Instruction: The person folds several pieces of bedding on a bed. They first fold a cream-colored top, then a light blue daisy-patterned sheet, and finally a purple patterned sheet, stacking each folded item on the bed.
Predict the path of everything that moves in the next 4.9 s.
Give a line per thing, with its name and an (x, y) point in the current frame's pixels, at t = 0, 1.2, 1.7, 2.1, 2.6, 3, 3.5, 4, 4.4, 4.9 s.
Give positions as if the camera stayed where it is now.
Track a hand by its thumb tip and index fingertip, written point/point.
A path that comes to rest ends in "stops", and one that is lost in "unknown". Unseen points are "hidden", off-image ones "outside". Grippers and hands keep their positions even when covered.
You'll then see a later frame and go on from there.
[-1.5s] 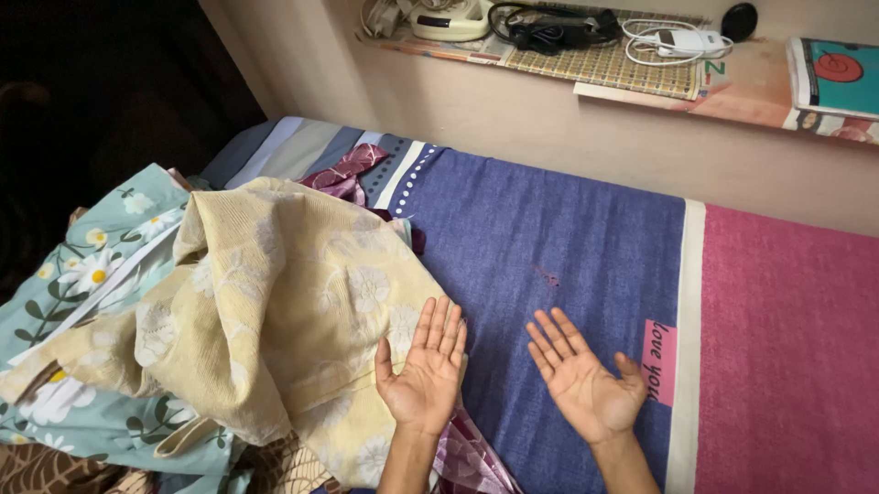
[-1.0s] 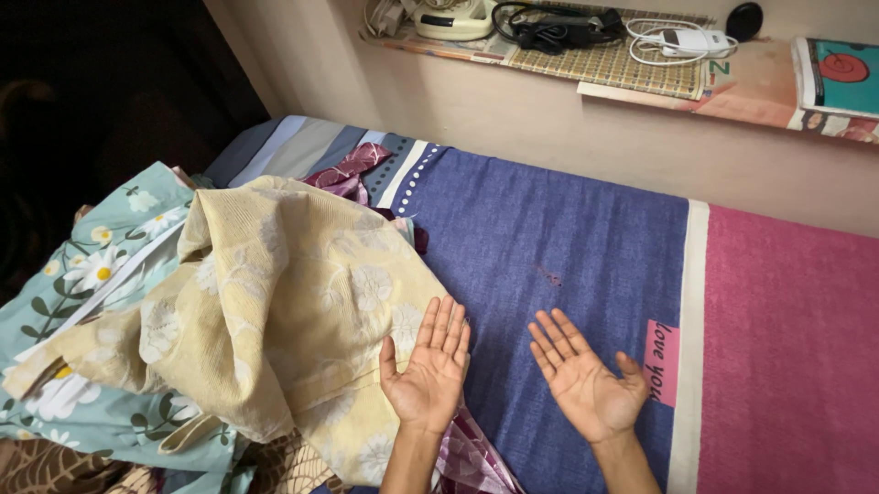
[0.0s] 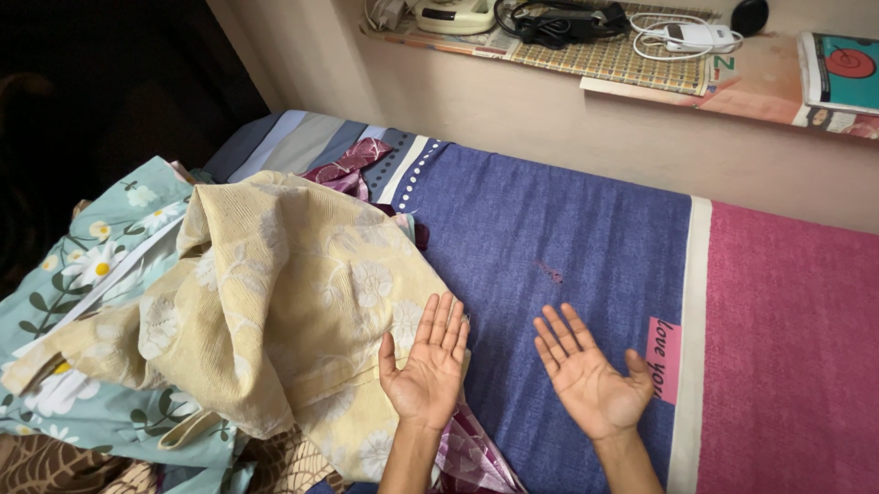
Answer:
cream floral cloth: (284, 303) (332, 302) (393, 338) (547, 324) (576, 314) (589, 315) (641, 329) (633, 321) (643, 322) (644, 327)
purple patterned satin sheet: (470, 447) (470, 447) (470, 447) (470, 447) (470, 447) (470, 447) (392, 401) (389, 376) (402, 358) (388, 398)
left hand: (387, 332)/(438, 294) (394, 380)/(382, 356) (466, 442)/(447, 408) (441, 408)/(389, 353) (446, 416)/(421, 352) (493, 398)/(493, 371) (474, 406)/(483, 370) (348, 358)/(333, 332) (440, 369)/(416, 328) (507, 403)/(499, 355)
right hand: (634, 350)/(562, 305) (561, 388)/(512, 355) (516, 367)/(521, 338) (749, 287)/(836, 275) (567, 384)/(604, 329) (547, 375)/(556, 330) (717, 320)/(759, 313) (548, 390)/(587, 330) (545, 440)/(574, 366) (591, 391)/(574, 371)

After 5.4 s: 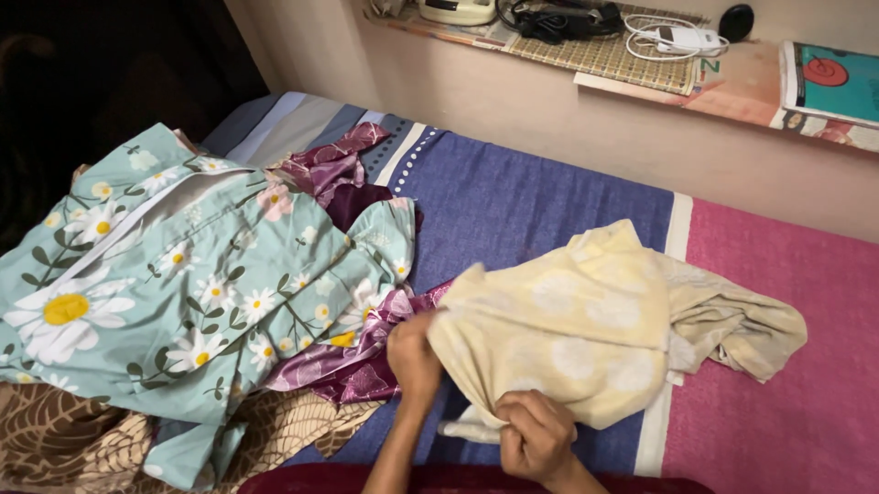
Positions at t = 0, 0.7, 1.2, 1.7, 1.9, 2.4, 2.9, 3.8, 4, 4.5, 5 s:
cream floral cloth: (597, 327) (622, 322) (631, 339) (570, 310) (561, 328) (563, 288) (582, 404) (577, 386) (578, 382) (466, 283) (540, 141)
left hand: (432, 322)/(435, 302) (495, 375)/(501, 351) (390, 239)/(395, 206) (235, 81)/(245, 24) (264, 89)/(272, 47) outside (561, 212)/(595, 188) (432, 260)/(489, 250) (457, 248)/(460, 217) outside unknown
right hand: (511, 414)/(503, 411) (552, 375)/(555, 363) (734, 346)/(745, 302) (764, 303)/(758, 292) (676, 351)/(661, 330) (556, 451)/(529, 410) (513, 347)/(614, 241) (502, 254)/(491, 215) (481, 229)/(477, 219) (563, 245)/(569, 228) outside

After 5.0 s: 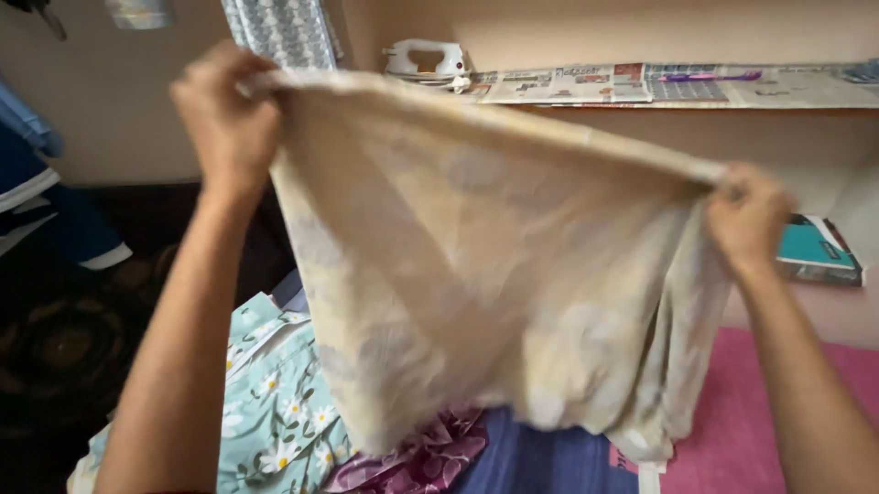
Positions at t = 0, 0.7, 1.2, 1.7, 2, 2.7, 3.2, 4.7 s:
cream floral cloth: (501, 268) (528, 363) (544, 361) (551, 360) (546, 354) (540, 369) (504, 303) (543, 342)
left hand: (264, 84)/(274, 65) (321, 365)/(316, 354) (465, 381)/(475, 364) (507, 387)/(489, 350) (482, 385)/(502, 367) (487, 273)/(497, 256) (391, 190)/(402, 169) (475, 373)/(479, 332)
right hand: (730, 195)/(726, 178) (599, 418)/(580, 395) (521, 410)/(499, 374) (520, 395)/(513, 373) (526, 393)/(521, 371) (540, 339)/(546, 317) (628, 297)/(622, 277) (630, 217)/(625, 195)

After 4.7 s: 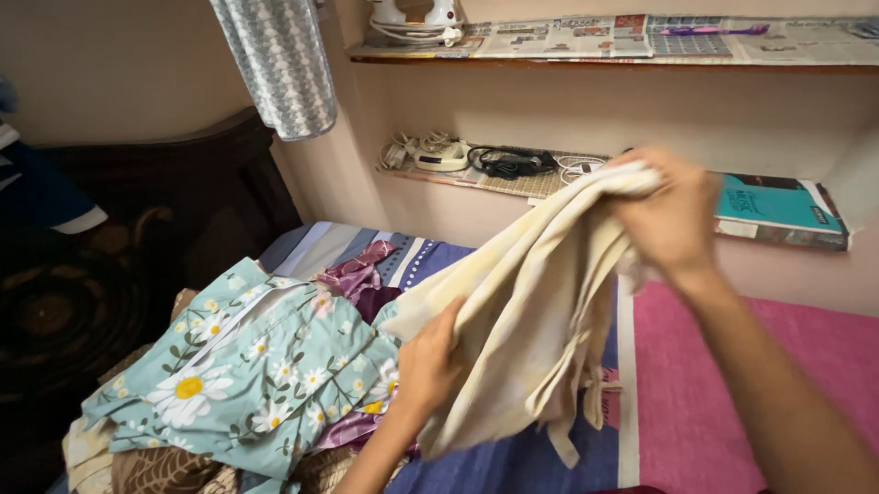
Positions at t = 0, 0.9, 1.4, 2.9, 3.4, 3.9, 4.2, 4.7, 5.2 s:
cream floral cloth: (522, 316) (518, 280) (543, 313) (507, 359) (488, 374) (496, 389) (483, 390) (487, 389) (509, 398)
left hand: (454, 346)/(459, 306) (294, 181)/(298, 166) (374, 187)/(382, 181) (520, 333)/(529, 327) (484, 336)/(490, 340) (425, 364)/(436, 370) (359, 361)/(371, 368) (384, 435)/(396, 422) (499, 339)/(485, 272)
right hand: (612, 187)/(608, 164) (724, 187)/(727, 170) (723, 188)/(729, 183) (548, 326)/(539, 306) (528, 369)/(503, 332) (521, 357)/(517, 314) (501, 400)/(493, 365) (536, 305)/(528, 287) (556, 366)/(548, 363)

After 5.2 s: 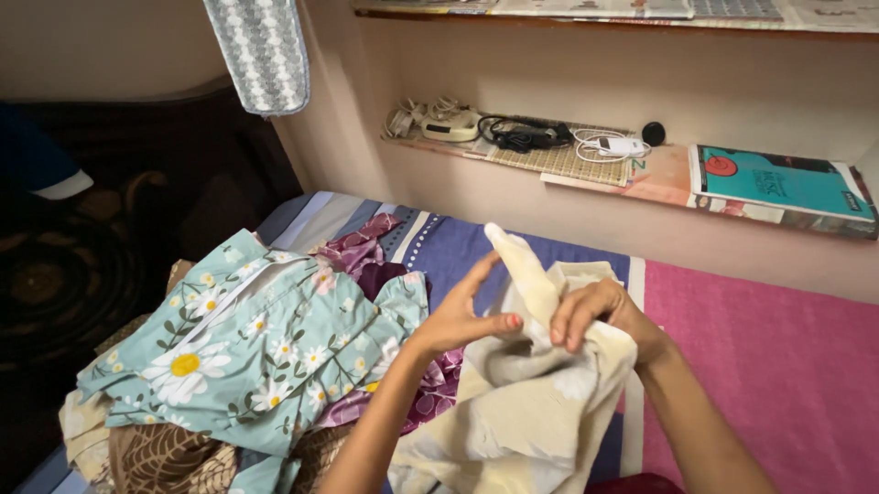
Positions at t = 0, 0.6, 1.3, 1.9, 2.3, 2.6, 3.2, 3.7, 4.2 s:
cream floral cloth: (529, 384) (525, 375) (508, 382) (512, 386) (513, 391) (508, 386) (487, 323) (443, 332) (413, 339)
left hand: (518, 321)/(504, 250) (511, 269)/(515, 262) (489, 259)/(497, 271) (491, 280)/(498, 273) (501, 301)/(511, 292) (508, 285)/(511, 271) (393, 101)/(402, 97) (245, 125)/(238, 115) (266, 96)/(256, 77)
right hand: (581, 354)/(571, 349) (602, 283)/(586, 264) (525, 320)/(524, 311) (514, 322)/(518, 307) (527, 302)/(534, 299) (522, 281)/(528, 276) (470, 395)/(475, 381) (526, 440)/(527, 436) (488, 357)/(488, 341)

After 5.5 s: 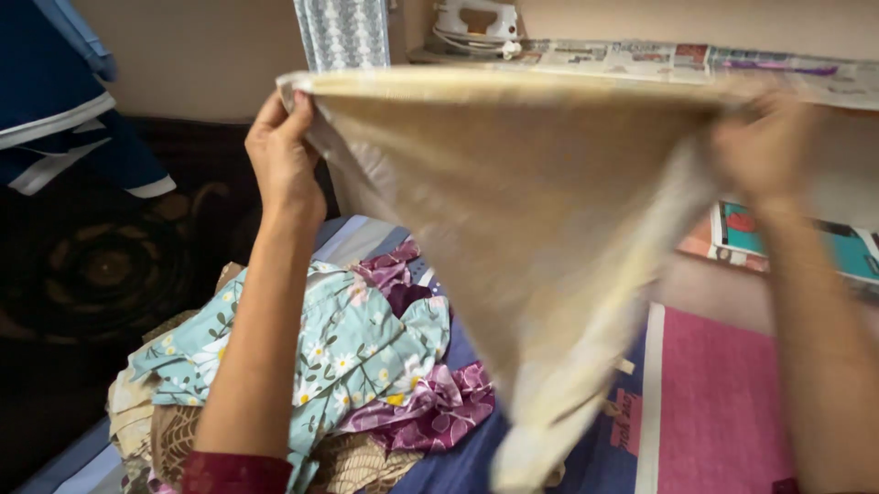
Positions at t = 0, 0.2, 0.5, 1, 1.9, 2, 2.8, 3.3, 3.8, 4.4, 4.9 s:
cream floral cloth: (529, 226) (595, 214) (611, 317) (579, 387) (599, 383) (600, 382) (654, 313) (586, 312) (504, 358) (509, 307) (530, 264)
left hand: (301, 97)/(312, 86) (288, 76)/(302, 64) (518, 193)/(523, 189) (613, 283)/(614, 272) (602, 306)/(601, 291) (605, 314)/(598, 294) (472, 254)/(473, 245) (467, 280)/(467, 273) (484, 274)/(497, 288) (467, 199)/(469, 166) (354, 158)/(349, 126)
right hand: (716, 116)/(718, 100) (825, 71)/(839, 61) (743, 180)/(767, 168) (617, 293)/(629, 286) (628, 304)/(622, 287) (637, 297)/(626, 283) (874, 170)/outside (812, 167)/(814, 183) (560, 313)/(563, 272) (554, 368)/(538, 356) (744, 233)/(728, 212)

